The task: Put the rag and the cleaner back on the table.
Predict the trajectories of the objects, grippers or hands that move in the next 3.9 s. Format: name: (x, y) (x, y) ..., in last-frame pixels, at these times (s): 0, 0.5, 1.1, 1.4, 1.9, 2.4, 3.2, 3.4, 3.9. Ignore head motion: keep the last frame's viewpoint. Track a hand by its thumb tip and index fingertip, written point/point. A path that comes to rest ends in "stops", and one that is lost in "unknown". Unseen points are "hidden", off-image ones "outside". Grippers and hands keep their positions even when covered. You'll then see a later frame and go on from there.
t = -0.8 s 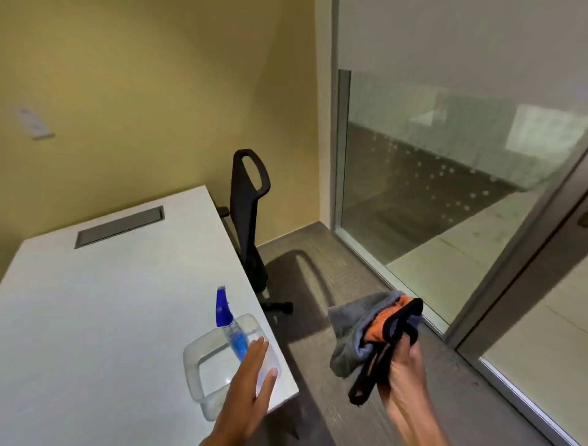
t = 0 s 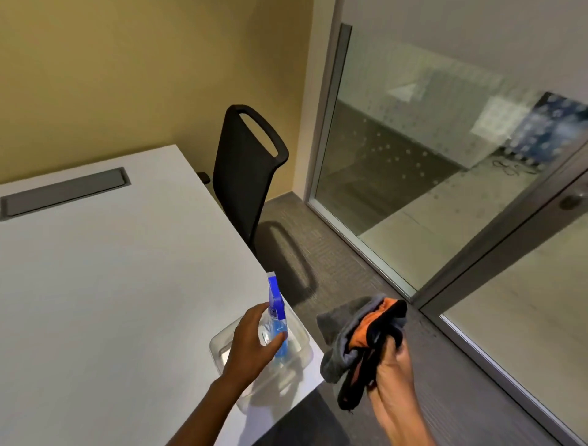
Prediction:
blue spray cleaner bottle: (276, 326) (271, 323) (245, 346) (240, 351) stops
gray and orange rag: (362, 342) (357, 330) (334, 312) (329, 311) (322, 315) (306, 312) (283, 331) (281, 331) (278, 335)
left hand: (288, 334)/(271, 307) (282, 326)/(269, 309) (253, 347)/(238, 327) (246, 356)/(229, 336) (244, 362)/(225, 336) (210, 360)/(200, 355) (217, 351)/(223, 350) (219, 349)/(222, 347) (219, 350)/(221, 344)
right hand: (380, 329)/(377, 315) (371, 312)/(372, 303) (344, 290)/(342, 283) (337, 294)/(335, 287) (331, 295)/(331, 286) (308, 297)/(316, 283) (262, 345)/(255, 319) (253, 345)/(258, 318) (271, 347)/(260, 335)

